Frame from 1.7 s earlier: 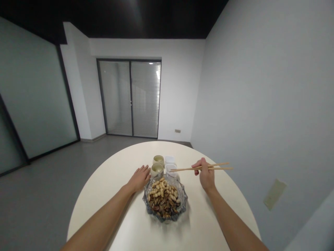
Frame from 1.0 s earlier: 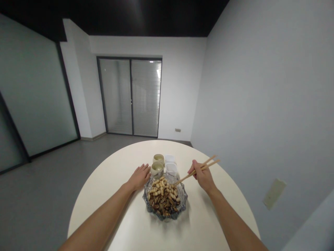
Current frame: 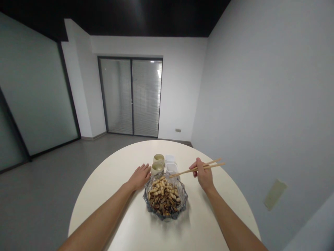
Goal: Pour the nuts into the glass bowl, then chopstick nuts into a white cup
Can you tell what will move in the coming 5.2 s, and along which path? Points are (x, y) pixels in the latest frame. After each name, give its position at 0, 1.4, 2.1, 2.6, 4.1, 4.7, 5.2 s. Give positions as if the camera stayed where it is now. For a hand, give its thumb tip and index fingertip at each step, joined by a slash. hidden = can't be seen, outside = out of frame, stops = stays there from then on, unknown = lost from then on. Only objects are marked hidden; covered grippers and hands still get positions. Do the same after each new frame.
pair of wooden chopsticks: (196, 169) (182, 150) (188, 152) (192, 168) (198, 165) (196, 166) (199, 165)
right hand: (197, 157)/(190, 170) (179, 142)/(176, 154) (189, 142)/(183, 152) (192, 157)/(185, 172) (199, 155)/(190, 165) (195, 156)/(188, 166) (199, 156)/(190, 165)

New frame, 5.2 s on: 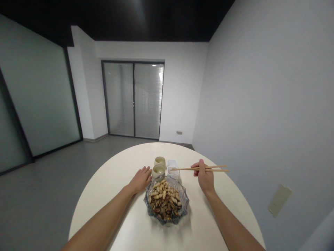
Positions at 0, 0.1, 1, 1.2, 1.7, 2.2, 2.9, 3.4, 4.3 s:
pair of wooden chopsticks: (200, 169) (198, 171) (193, 175) (193, 175) (193, 175) (193, 175) (196, 171) stops
right hand: (200, 159)/(191, 168) (198, 160)/(191, 171) (189, 163)/(185, 177) (190, 163)/(185, 177) (189, 163)/(185, 177) (190, 164)/(185, 177) (197, 160)/(190, 171) (199, 160)/(190, 166) (198, 160)/(189, 170)

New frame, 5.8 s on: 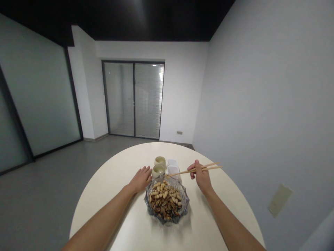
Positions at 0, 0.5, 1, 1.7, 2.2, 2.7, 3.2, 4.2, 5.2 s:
pair of wooden chopsticks: (194, 171) (198, 168) (196, 169) (195, 175) (192, 178) (194, 176) (200, 172) (200, 168) (188, 181)
peanut in shell: (167, 176) (171, 169) hidden hidden hidden hidden hidden hidden hidden
right hand: (196, 160)/(188, 170) (199, 158)/(191, 167) (196, 159)/(189, 169) (192, 164)/(187, 177) (183, 170)/(183, 182) (189, 166)/(185, 178) (198, 161)/(189, 171) (198, 160)/(189, 167) (180, 174)/(180, 184)

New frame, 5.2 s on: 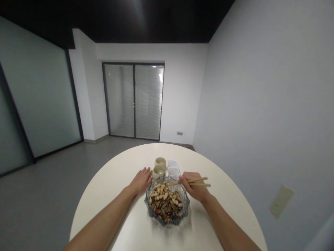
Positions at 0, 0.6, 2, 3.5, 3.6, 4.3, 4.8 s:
pair of wooden chopsticks: (188, 183) (187, 184) (196, 175) (191, 179) (191, 179) (194, 176) (198, 170)
right hand: (180, 176)/(180, 186) (178, 179)/(180, 188) (191, 166)/(186, 175) (186, 170)/(182, 182) (186, 171)/(182, 182) (191, 167)/(185, 178) (196, 162)/(189, 168)

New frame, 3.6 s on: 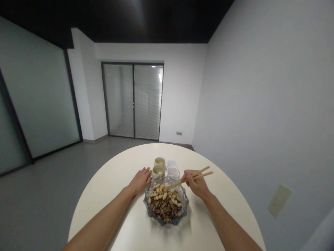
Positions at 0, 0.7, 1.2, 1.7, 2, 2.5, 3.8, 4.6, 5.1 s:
pair of wooden chopsticks: (190, 178) (194, 176) (197, 170) (195, 170) (197, 170) (189, 179) (198, 173) (196, 172) (196, 175)
right hand: (185, 170)/(181, 182) (190, 167)/(184, 177) (196, 161)/(188, 168) (193, 163)/(186, 168) (196, 162)/(188, 168) (184, 169)/(177, 181) (196, 163)/(187, 172) (193, 163)/(187, 172) (194, 164)/(187, 176)

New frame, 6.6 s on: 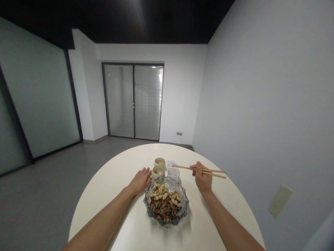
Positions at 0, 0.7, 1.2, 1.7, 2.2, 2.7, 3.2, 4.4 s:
pair of wooden chopsticks: (199, 169) (196, 169) (194, 175) (192, 178) (192, 177) (196, 172) (200, 169) (193, 178)
peanut in shell: hidden hidden hidden hidden hidden (168, 180) (173, 171) hidden
right hand: (197, 161)/(190, 168) (193, 161)/(188, 167) (193, 164)/(186, 176) (187, 168)/(182, 182) (189, 166)/(184, 180) (196, 161)/(189, 173) (199, 160)/(192, 169) (188, 167)/(187, 182)

